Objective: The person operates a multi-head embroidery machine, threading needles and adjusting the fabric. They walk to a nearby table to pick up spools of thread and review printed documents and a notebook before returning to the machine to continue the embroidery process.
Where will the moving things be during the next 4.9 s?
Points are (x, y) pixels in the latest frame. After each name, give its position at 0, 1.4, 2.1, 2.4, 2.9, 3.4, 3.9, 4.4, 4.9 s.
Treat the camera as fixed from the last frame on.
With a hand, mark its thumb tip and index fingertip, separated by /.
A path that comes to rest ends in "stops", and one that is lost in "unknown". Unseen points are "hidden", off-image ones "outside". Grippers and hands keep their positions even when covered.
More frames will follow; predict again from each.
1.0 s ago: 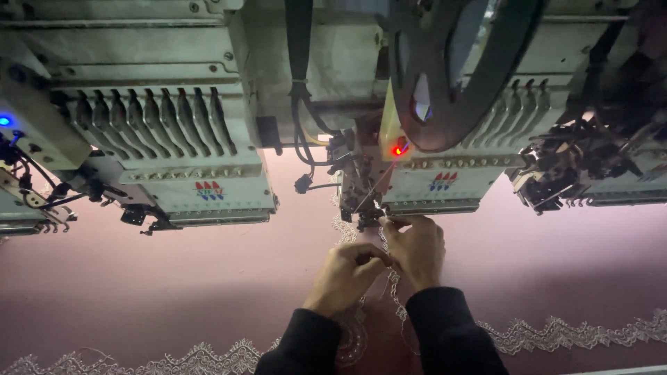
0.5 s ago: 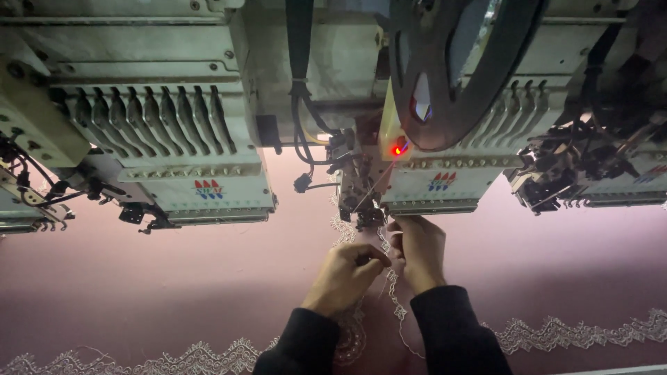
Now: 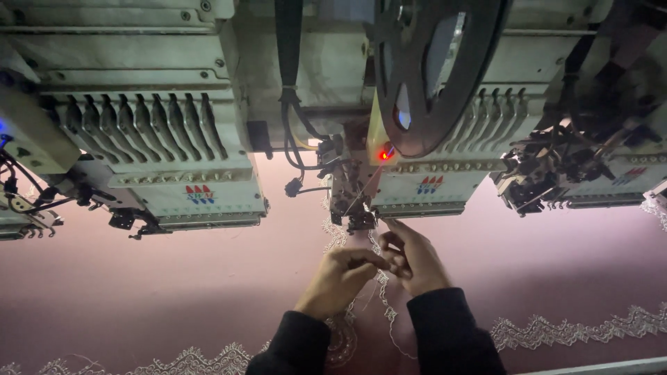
thin white thread: (377, 260) (353, 255) (365, 288) (362, 284) (364, 286) stops
left hand: (376, 267)/(390, 271) (352, 246)/(364, 241) (361, 299)/(351, 292) (349, 284)/(345, 283) (362, 304)/(350, 289) (368, 313)/(360, 294) (362, 294)/(356, 290) (357, 309)/(354, 293) (358, 300)/(348, 295)
right hand: (385, 216)/(386, 243) (368, 271)/(353, 251) (380, 303)/(368, 278) (377, 289)/(376, 285) (379, 294)/(372, 280) (385, 289)/(372, 277) (370, 301)/(366, 290) (376, 294)/(373, 287) (375, 299)/(367, 286)

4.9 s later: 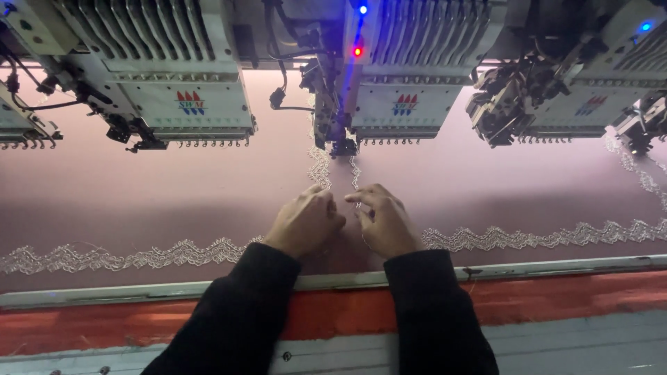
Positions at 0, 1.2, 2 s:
thin white thread: (342, 206) (292, 218) (297, 219)
left hand: (336, 216)/(329, 213) (268, 192)/(274, 189) (293, 216)/(310, 209)
right hand: (352, 213)/(345, 202) (336, 223)/(333, 221) (359, 244)/(356, 253)

